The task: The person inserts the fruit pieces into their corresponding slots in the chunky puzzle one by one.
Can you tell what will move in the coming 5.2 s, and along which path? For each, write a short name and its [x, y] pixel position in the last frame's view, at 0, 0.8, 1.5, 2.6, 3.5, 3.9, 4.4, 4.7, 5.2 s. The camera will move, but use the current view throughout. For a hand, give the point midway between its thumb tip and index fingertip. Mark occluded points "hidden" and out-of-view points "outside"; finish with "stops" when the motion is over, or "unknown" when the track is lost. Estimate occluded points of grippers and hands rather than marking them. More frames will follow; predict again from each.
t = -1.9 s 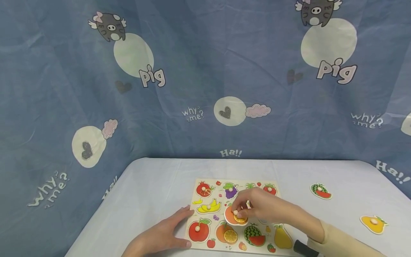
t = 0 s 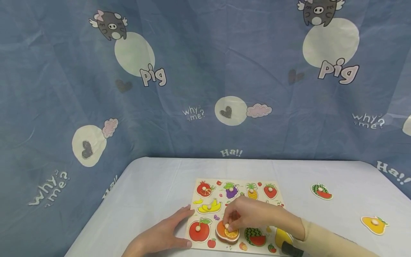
right hand: [221, 227] [220, 230] [220, 231] [228, 217] [250, 198] [264, 194] [282, 189] [288, 186] [297, 182]

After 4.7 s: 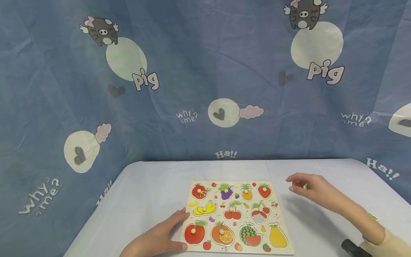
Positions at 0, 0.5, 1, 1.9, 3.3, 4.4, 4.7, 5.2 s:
watermelon puzzle piece: [306, 186] [306, 186] [306, 186] [315, 190] [315, 192] [304, 190] [299, 191] [294, 193]
right hand: [281, 185] [290, 181] [296, 180] [303, 186] [303, 190] [294, 189] [289, 190] [284, 192]

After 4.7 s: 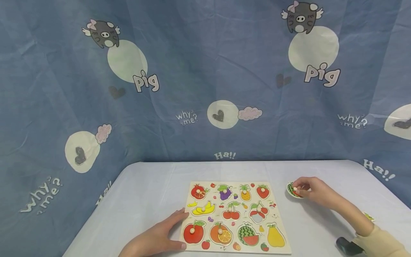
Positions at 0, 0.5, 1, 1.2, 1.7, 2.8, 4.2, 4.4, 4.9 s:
watermelon puzzle piece: [296, 190] [291, 192] [284, 194] [282, 194] [277, 198] [264, 210] [254, 223] [253, 226] [251, 230]
right hand: [287, 191] [282, 192] [275, 194] [273, 195] [269, 197] [257, 209] [246, 223] [246, 225] [243, 229]

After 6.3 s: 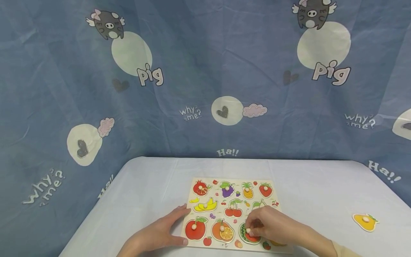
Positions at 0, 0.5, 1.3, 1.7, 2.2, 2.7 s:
right hand: [241, 231] [241, 231] [255, 221] [271, 219] [290, 219] [311, 219]

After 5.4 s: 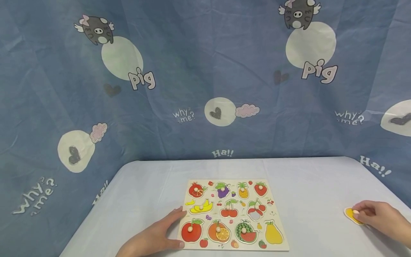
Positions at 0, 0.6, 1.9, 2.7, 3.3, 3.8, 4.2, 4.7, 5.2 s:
yellow pear puzzle piece: [355, 215] [347, 211] [313, 208] [299, 210] [288, 215] [281, 223] [277, 227] [273, 232] [272, 234]
right hand: [345, 214] [337, 209] [305, 209] [290, 209] [279, 215] [272, 221] [269, 225] [265, 230] [263, 233]

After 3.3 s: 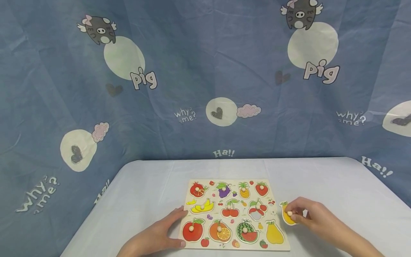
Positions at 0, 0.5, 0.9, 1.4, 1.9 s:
yellow pear puzzle piece: [289, 215] [282, 223] [279, 228] [275, 232] [274, 234]
right hand: [280, 215] [273, 221] [270, 225] [266, 230] [264, 233]

